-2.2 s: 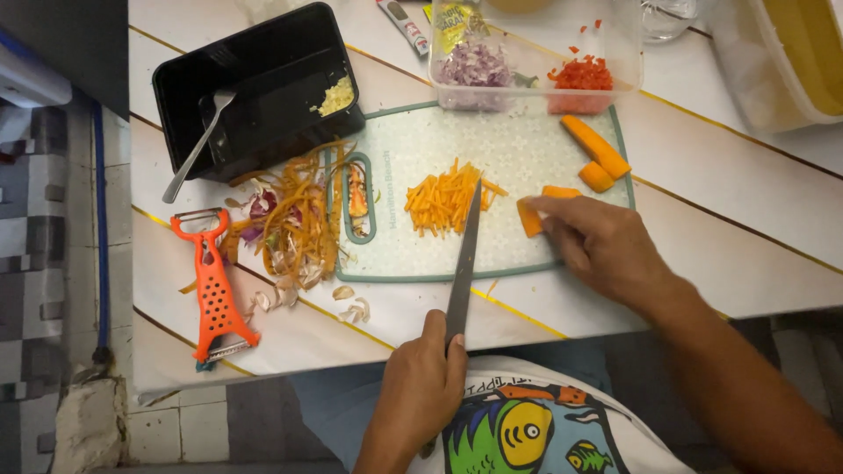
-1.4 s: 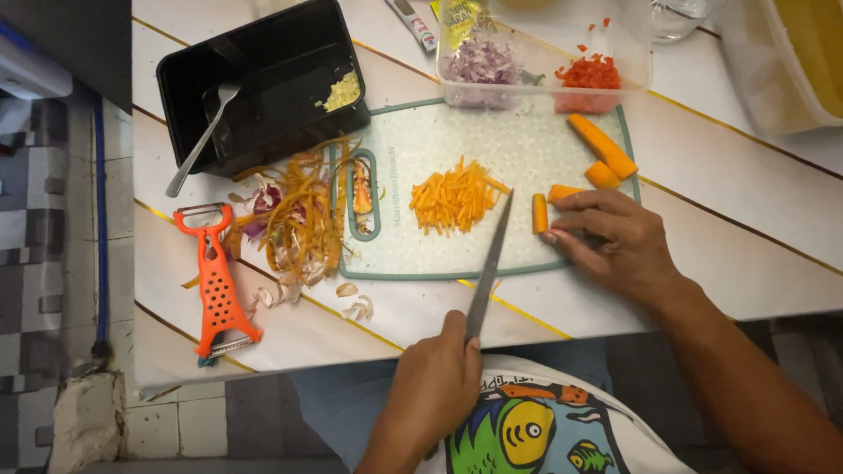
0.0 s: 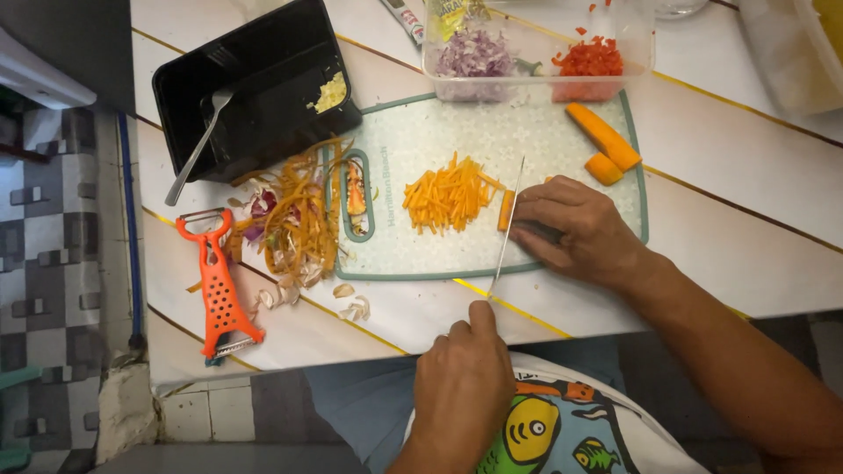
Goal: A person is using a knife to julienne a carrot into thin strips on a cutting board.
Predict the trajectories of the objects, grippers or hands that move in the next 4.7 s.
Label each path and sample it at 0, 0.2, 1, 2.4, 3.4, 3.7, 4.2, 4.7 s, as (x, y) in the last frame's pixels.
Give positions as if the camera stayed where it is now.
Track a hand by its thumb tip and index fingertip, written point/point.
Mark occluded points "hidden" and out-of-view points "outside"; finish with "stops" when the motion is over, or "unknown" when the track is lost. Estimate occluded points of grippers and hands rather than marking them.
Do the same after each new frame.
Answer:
left hand: (489, 336)/(484, 333) (484, 343)/(484, 331) (482, 342)/(487, 333) (481, 327)/(477, 316) (479, 347)/(485, 326) (474, 327)/(481, 311) (477, 332)/(482, 325) (482, 329)/(479, 324)

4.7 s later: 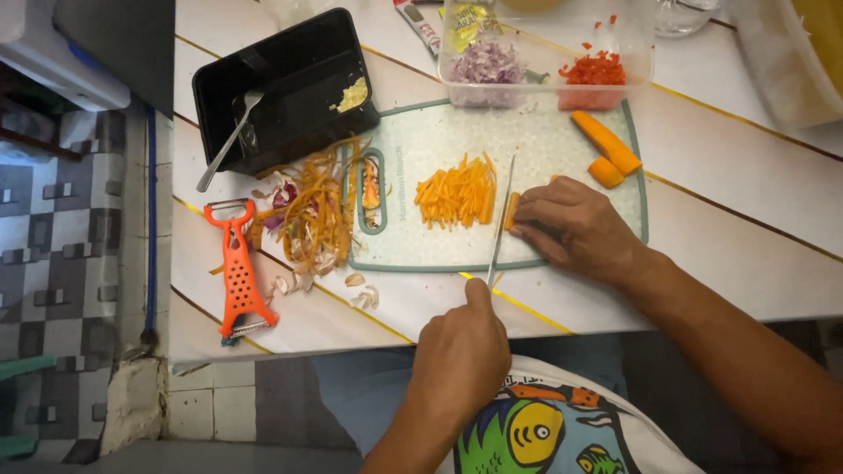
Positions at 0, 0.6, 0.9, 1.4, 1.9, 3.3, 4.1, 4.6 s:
left hand: (487, 318)/(484, 313) (479, 335)/(486, 312) (485, 330)/(492, 310) (488, 304)/(487, 298) stops

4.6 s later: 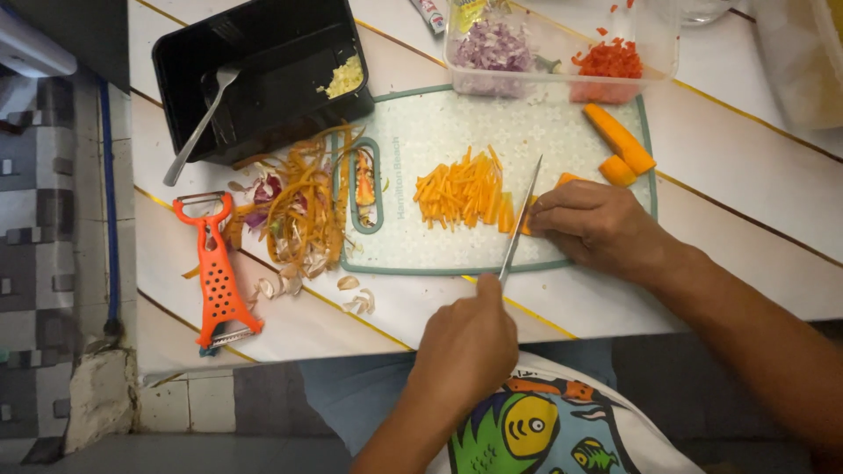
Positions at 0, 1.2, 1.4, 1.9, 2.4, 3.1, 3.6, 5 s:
left hand: (494, 315)/(491, 312) (500, 316)/(496, 315) (498, 329)/(502, 310) (504, 306)/(502, 300) (505, 319)/(502, 311) (514, 308)/(509, 306) (503, 304)/(506, 293) (498, 316)/(493, 319)

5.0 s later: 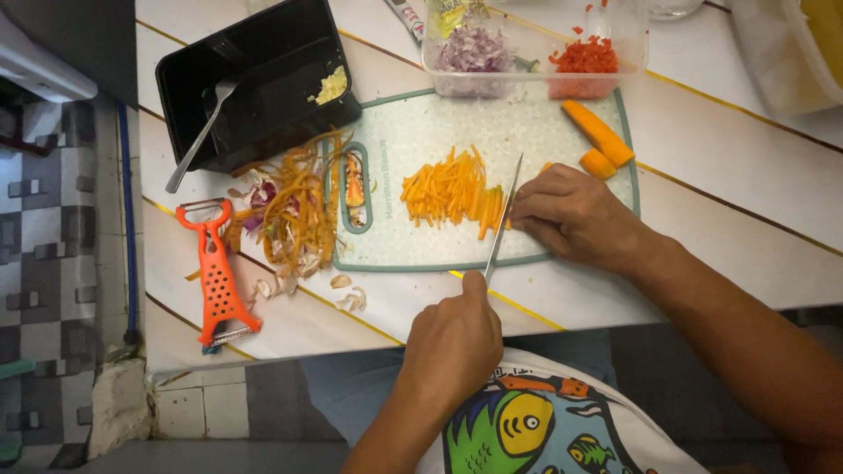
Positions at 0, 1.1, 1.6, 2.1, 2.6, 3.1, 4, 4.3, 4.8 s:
kitchen knife: (498, 238) (499, 240) (501, 240) (503, 233) (498, 238) (497, 235) (467, 233) (462, 240) (448, 239)
short peeled carrot piece: (508, 213) (510, 214) (510, 216) (513, 213) (513, 215) (511, 214) (502, 209) (498, 209) (493, 207)
left hand: (483, 309)/(478, 312) (478, 308)/(477, 307) (487, 308)/(478, 308) (483, 297)/(478, 298) (484, 307)/(477, 305) (482, 302)/(476, 306) (459, 298)/(453, 305) (454, 303)/(446, 312) (444, 304)/(434, 314)
right hand: (512, 219)/(510, 217) (519, 223)/(517, 221) (513, 223)/(511, 221) (514, 221)/(516, 219) (519, 222)/(520, 218) (518, 223)/(518, 216) (506, 221)/(509, 209) (498, 223)/(506, 215) (487, 222)/(497, 211)

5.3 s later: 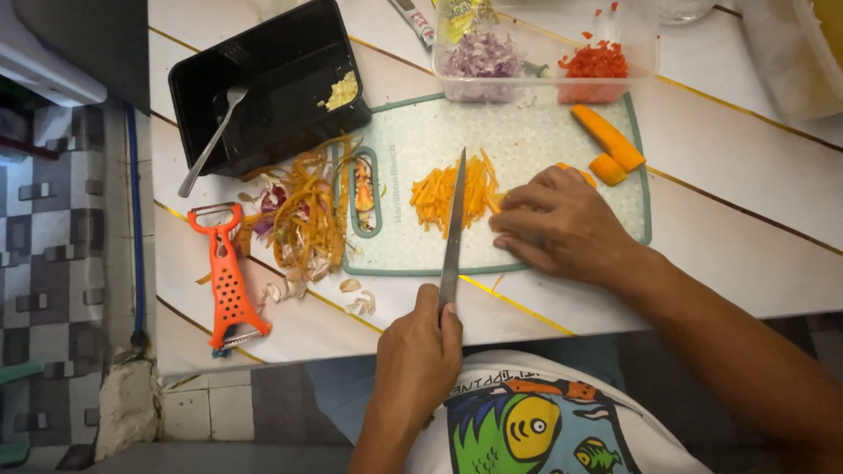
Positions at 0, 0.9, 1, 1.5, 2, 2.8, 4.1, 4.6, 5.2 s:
kitchen knife: (453, 244) (474, 251) (474, 254) (475, 256) (473, 258) (482, 254) (487, 241) stops
left hand: (451, 309)/(440, 319) (469, 314)/(462, 325) (471, 316)/(462, 328) (468, 318)/(461, 329) (470, 323)/(461, 331) (481, 316)/(475, 329) (471, 315)/(477, 306) (481, 322)/(477, 320) (484, 307)/(479, 313)
right hand: (493, 238)/(495, 226) (512, 236)/(517, 222) (505, 233)/(512, 218) (496, 238)/(496, 214) (497, 233)/(504, 218) stops

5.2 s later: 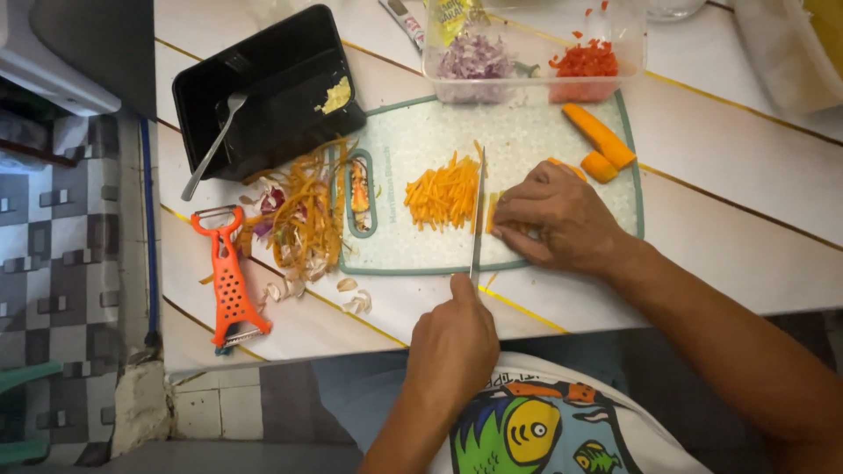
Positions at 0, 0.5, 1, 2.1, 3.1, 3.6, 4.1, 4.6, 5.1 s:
short peeled carrot piece: (494, 215) (492, 215) (493, 215) (497, 215) (500, 216) (500, 215) (505, 214) (518, 216) (508, 213)
right hand: (490, 228)/(495, 221) (489, 225)/(495, 221) (492, 225)/(494, 223) (495, 226)/(498, 220) (499, 226)/(501, 224) (495, 229)/(498, 223) (497, 231)/(501, 227) (519, 234)/(513, 210) (509, 223)/(512, 206)

